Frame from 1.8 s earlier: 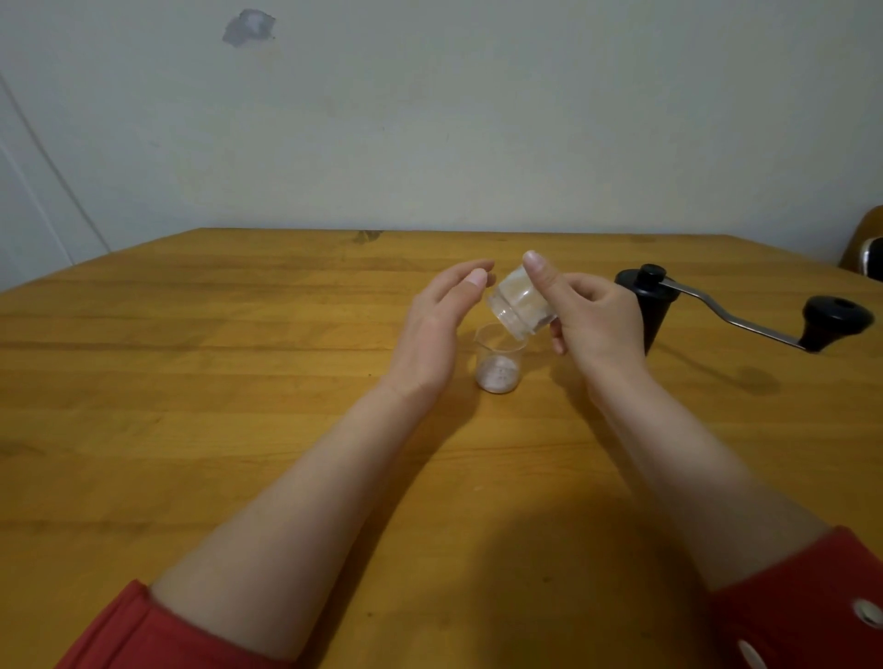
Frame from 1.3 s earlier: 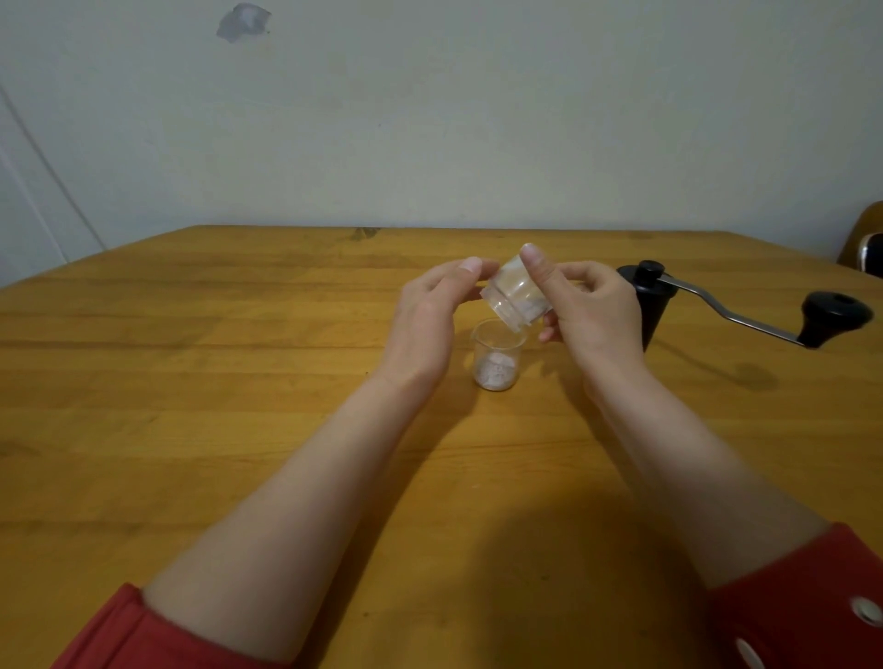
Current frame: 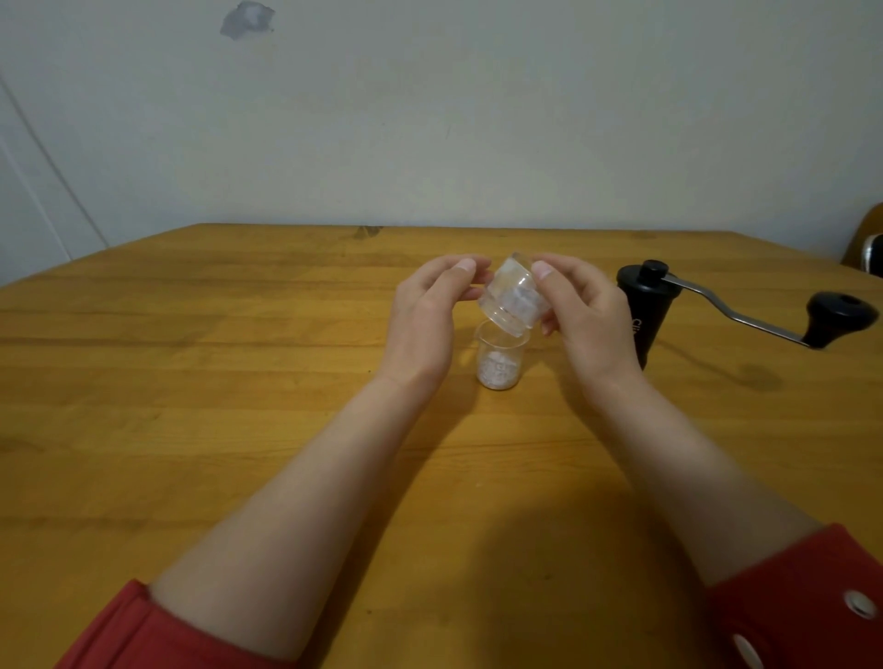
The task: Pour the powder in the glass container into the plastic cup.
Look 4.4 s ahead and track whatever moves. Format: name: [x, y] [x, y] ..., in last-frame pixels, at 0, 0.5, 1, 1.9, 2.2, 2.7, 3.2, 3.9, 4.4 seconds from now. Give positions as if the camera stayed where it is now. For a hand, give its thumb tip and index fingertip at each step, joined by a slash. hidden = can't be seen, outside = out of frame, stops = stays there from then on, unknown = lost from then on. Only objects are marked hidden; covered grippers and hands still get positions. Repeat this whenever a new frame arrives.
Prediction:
left hand: [462, 267]/[488, 263] [461, 266]/[487, 261] [461, 267]/[488, 262] [490, 272]/[496, 268] [509, 282]/[494, 267] [501, 279]/[491, 268] [486, 283]/[490, 275] stops
right hand: [539, 266]/[532, 258] [539, 270]/[530, 254] [538, 269]/[532, 254] [542, 249]/[532, 267] [539, 248]/[529, 270] [536, 252]/[523, 266] [519, 253]/[531, 264] [534, 254]/[532, 261] [526, 251]/[533, 261]

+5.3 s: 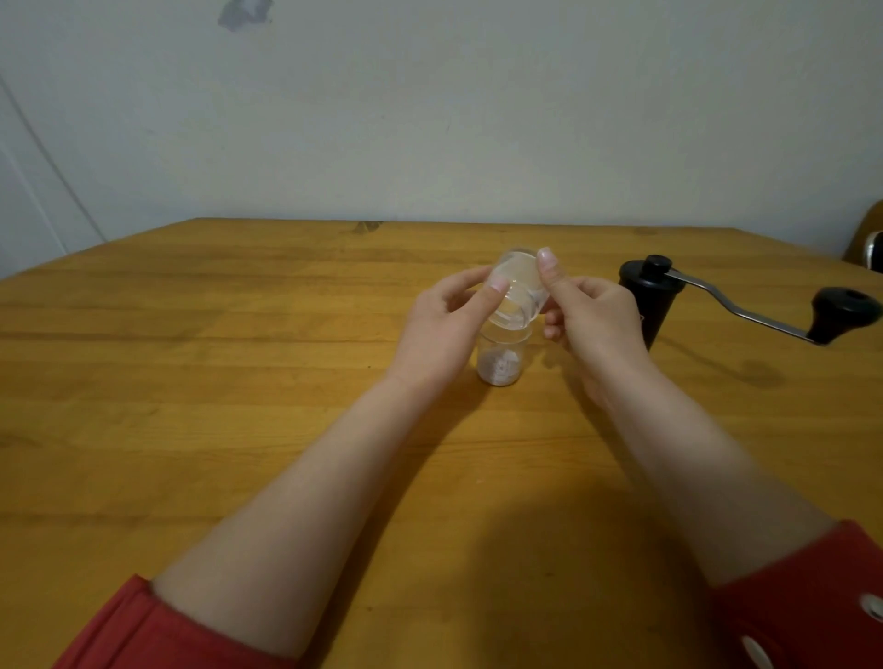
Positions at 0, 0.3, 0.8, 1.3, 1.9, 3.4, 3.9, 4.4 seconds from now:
small clear plastic cup: [501, 352] [501, 352] [501, 352] [501, 352] [501, 352] [499, 350] [490, 335] [488, 334]
left hand: [504, 280]/[498, 265] [505, 283]/[498, 268] [503, 284]/[498, 267] [498, 275]/[486, 268] [515, 292]/[486, 267] [525, 378]/[485, 321] [509, 353]/[483, 317] [507, 351]/[483, 313]
right hand: [542, 247]/[534, 296] [545, 252]/[529, 299] [547, 250]/[530, 299] [529, 251]/[535, 261] [523, 262]/[532, 255] [527, 275]/[522, 258] [531, 279]/[527, 248] [513, 297]/[524, 239]

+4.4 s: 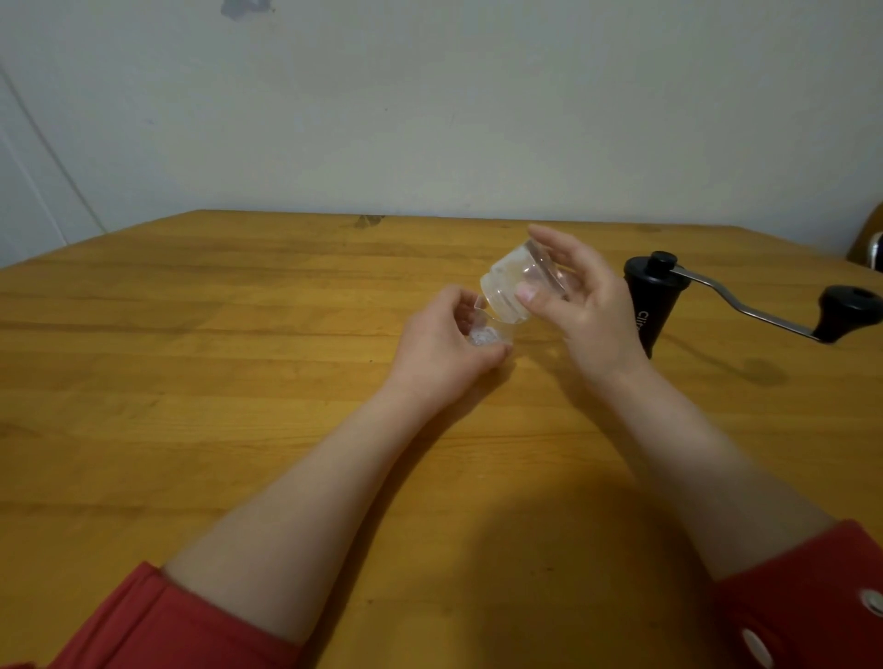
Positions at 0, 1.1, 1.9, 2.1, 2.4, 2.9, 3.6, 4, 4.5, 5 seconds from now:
clear glass jar: [521, 283] [519, 278] [524, 281] [526, 280] [552, 257] [555, 258] [547, 265] [507, 289] [527, 263] [539, 240]
left hand: [510, 346]/[486, 307] [511, 343]/[486, 301] [519, 352]/[492, 312] [519, 354]/[492, 315] [509, 335]/[480, 311] [517, 351]/[491, 312] [512, 354]/[481, 320] [511, 357]/[481, 321] [522, 361]/[482, 317] [535, 284]/[483, 236]
right hand: [518, 291]/[530, 233] [511, 287]/[529, 230] [521, 250]/[539, 241] [511, 261]/[536, 237] [557, 231]/[583, 217] [564, 228]/[588, 217] [570, 235]/[560, 241] [484, 298]/[508, 245] [539, 243]/[555, 219] [584, 213]/[544, 227]

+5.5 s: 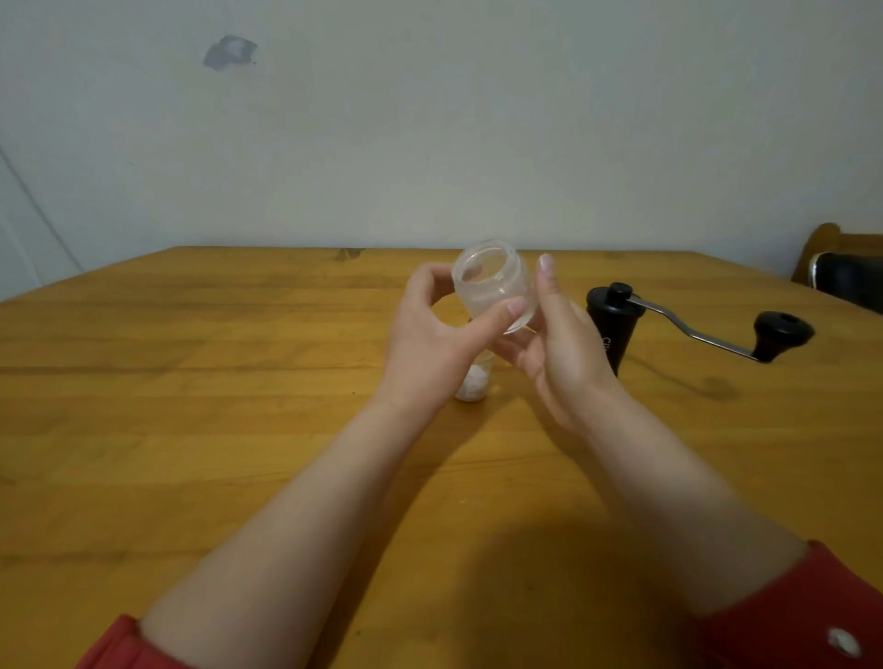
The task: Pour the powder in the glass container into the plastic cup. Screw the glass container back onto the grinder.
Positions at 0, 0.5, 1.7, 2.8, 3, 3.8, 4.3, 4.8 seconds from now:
clear glass jar: [494, 286] [526, 298] [560, 371] [560, 373] [561, 374] [564, 377] [560, 395] [553, 401]
black hand-crank grinder: [610, 327] [610, 327] [612, 343] [634, 311] [635, 312] [632, 317] [619, 323] [607, 325]
left hand: [520, 304]/[477, 277] [565, 308]/[509, 283] [585, 369]/[560, 367] [552, 350]/[556, 353] [555, 351]/[560, 353] [588, 382]/[552, 342] [608, 424]/[566, 381] [602, 424]/[540, 368]
right hand: [542, 259]/[486, 274] [582, 330]/[590, 337] [583, 337]/[606, 316] [642, 287]/[624, 294] [645, 288]/[624, 293] [635, 291]/[623, 295] [608, 299]/[611, 293] [591, 306]/[601, 291]

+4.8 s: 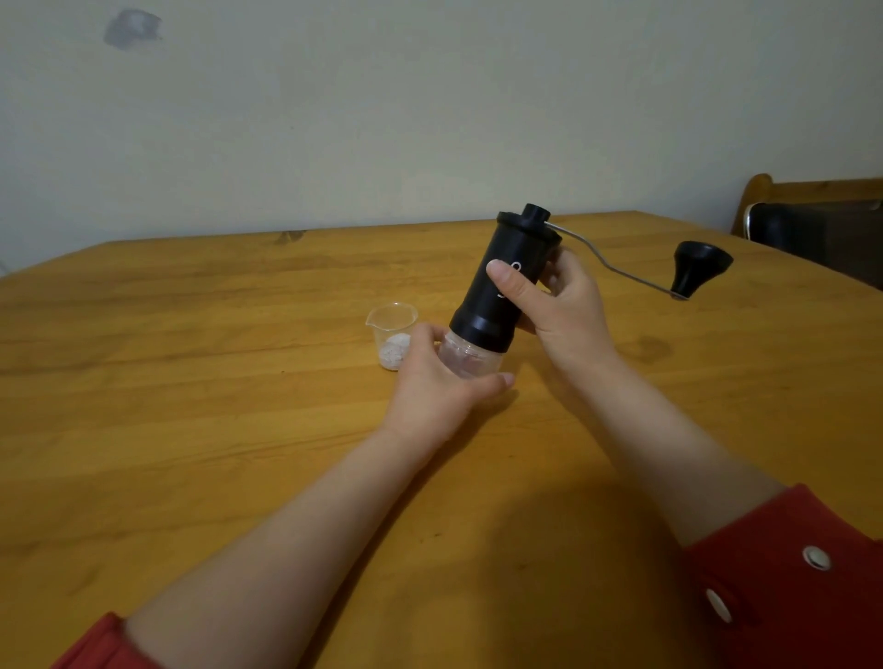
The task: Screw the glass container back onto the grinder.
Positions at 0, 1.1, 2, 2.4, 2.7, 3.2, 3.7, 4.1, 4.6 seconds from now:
clear glass jar: [470, 361] [477, 374] [476, 381] [473, 386] [476, 388] [476, 378] [485, 358] [489, 345] [491, 345]
black hand-crank grinder: [506, 281] [501, 287] [492, 294] [484, 299] [482, 301] [498, 291] [525, 279] [539, 276] [539, 275]
left hand: [515, 378]/[459, 331] [506, 372]/[486, 329] [513, 375]/[482, 325] [522, 380]/[472, 312] [518, 385]/[478, 309] [527, 376]/[458, 285] [496, 333]/[469, 305] [494, 331]/[479, 315] [481, 316]/[478, 322]
right hand: [488, 264]/[506, 250] [475, 274]/[504, 247] [463, 286]/[490, 247] [456, 294]/[483, 249] [456, 295]/[477, 245] [473, 279]/[497, 255] [513, 258]/[525, 253] [535, 248]/[541, 255] [535, 246]/[542, 251]

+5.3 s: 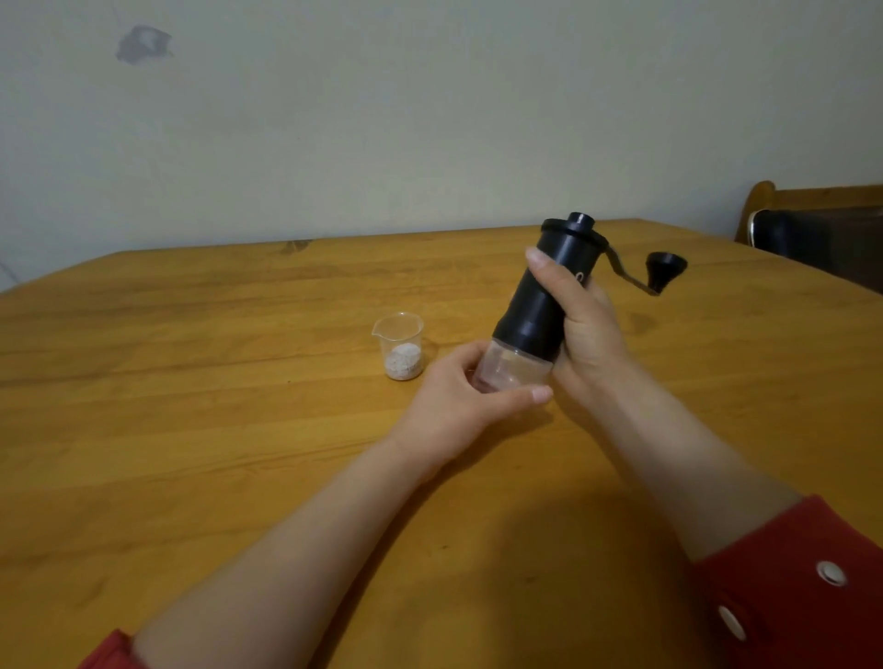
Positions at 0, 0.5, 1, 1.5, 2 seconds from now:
clear glass jar: [512, 374] [519, 381] [512, 369] [513, 353] [499, 346]
black hand-crank grinder: [549, 287] [546, 290] [538, 283] [528, 272] [505, 274]
left hand: [546, 394]/[523, 358] [555, 393]/[517, 342] [545, 382]/[499, 318] [533, 356]/[498, 312] [520, 349]/[484, 313]
right hand: [523, 261]/[527, 261] [507, 259]/[519, 259] [493, 262]/[519, 251] [502, 317]/[517, 258] [503, 319]/[525, 255]

